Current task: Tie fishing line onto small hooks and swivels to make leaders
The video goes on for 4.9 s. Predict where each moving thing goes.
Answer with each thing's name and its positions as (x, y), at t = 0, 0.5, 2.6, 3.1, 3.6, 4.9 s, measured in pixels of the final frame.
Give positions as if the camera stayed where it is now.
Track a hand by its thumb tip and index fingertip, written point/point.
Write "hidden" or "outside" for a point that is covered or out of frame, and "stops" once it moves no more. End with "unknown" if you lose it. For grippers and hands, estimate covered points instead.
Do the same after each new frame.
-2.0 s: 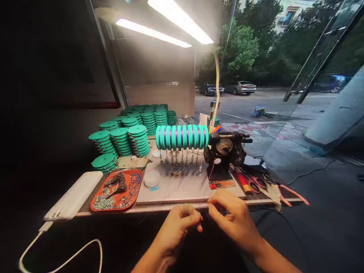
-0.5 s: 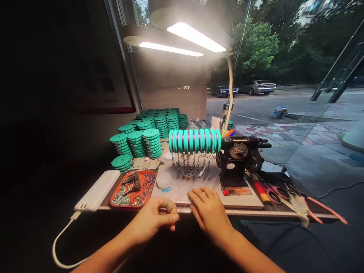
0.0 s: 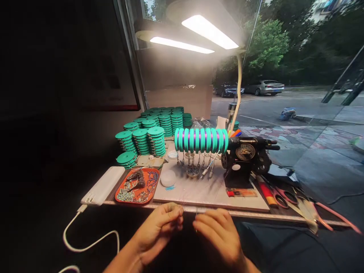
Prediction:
pink-handled pliers: (323, 212) (323, 212) (323, 212) (279, 226) (230, 242) hidden
thin fishing line with fittings: (189, 218) (198, 224) hidden (200, 236) (199, 236) hidden
left hand: (184, 210)/(183, 211) (192, 215)/(191, 216) unknown
right hand: (198, 230)/(191, 229) (217, 221)/(213, 219) (301, 189)/(297, 188) unknown

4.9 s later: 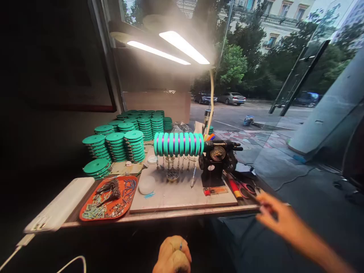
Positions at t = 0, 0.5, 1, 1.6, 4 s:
red and yellow stick tool: (235, 188) (234, 184) (201, 222) (179, 212) (234, 198)
pink-handled scissors: (248, 190) (248, 190) (248, 190) (248, 190) (202, 263)
right hand: (257, 219)/(251, 211) (238, 183)/(239, 182) (220, 224)/(203, 207) (176, 198)/(186, 213) outside/(213, 265)

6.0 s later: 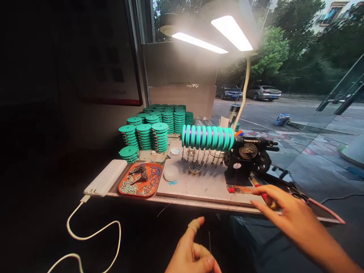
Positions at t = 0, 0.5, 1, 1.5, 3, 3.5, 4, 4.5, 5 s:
thin metal needle tool: (210, 243) (190, 209) (176, 185) stops
thin fishing line with fittings: hidden (215, 167) (217, 168) (217, 170) (167, 207) (176, 205) (185, 203) (183, 223) (180, 231)
left hand: (222, 265)/(207, 224) (173, 184)/(177, 188) (207, 186)/(210, 175) (213, 182)/(212, 171) (162, 207)/(164, 215) (176, 181)/(176, 183) (173, 179)/(176, 183) (179, 227)/(180, 227) (179, 232)/(179, 234)
right hand: (255, 199)/(252, 196) (213, 170)/(214, 169) (217, 163)/(214, 164) (220, 164)/(221, 168) unknown

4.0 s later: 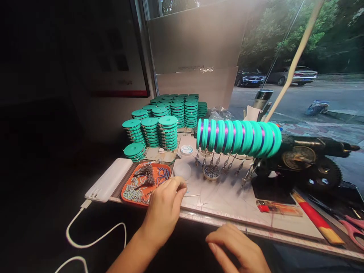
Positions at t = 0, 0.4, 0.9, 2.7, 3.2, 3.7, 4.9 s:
thin fishing line with fittings: (199, 224) (197, 257) (194, 267) hidden hidden (209, 258) (211, 243)
small metal swivel: hidden hidden hidden (210, 206) (207, 249) (224, 250) (214, 244)
left hand: (183, 190)/(187, 195) (192, 259)/(194, 261) (191, 265)/(192, 270) unknown
right hand: (214, 242)/(209, 248) (211, 257)/(201, 258) (204, 265)/outside (213, 205)/(210, 209) (217, 254)/(209, 259) (224, 252)/(223, 257) (215, 244)/(216, 248)

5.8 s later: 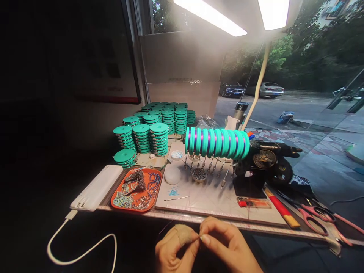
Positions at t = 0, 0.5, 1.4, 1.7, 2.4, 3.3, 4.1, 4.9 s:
thin fishing line with fittings: (199, 237) (203, 228) (195, 238) stops
small metal swivel: (201, 237) (209, 217) hidden hidden hidden hidden hidden hidden
left hand: (199, 238)/(202, 245) (197, 233)/(198, 241) (193, 240)/(196, 244) (193, 240)/(196, 242) (190, 237)/(198, 242) (190, 239)/(197, 245) stops
right hand: (202, 238)/(202, 242) (208, 215)/(209, 223) (203, 238)/(197, 245) (204, 239)/(198, 248) (199, 237)/(201, 251) (202, 238)/(198, 249) stops

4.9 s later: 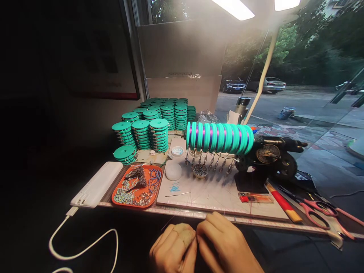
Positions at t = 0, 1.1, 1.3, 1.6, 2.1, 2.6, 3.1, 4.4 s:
right hand: (204, 233)/(200, 244) (203, 230)/(202, 242) (203, 230)/(202, 244) (203, 229)/(202, 243) (205, 228)/(203, 242) (206, 228)/(200, 236) (207, 228)/(203, 239) (206, 231)/(200, 237)

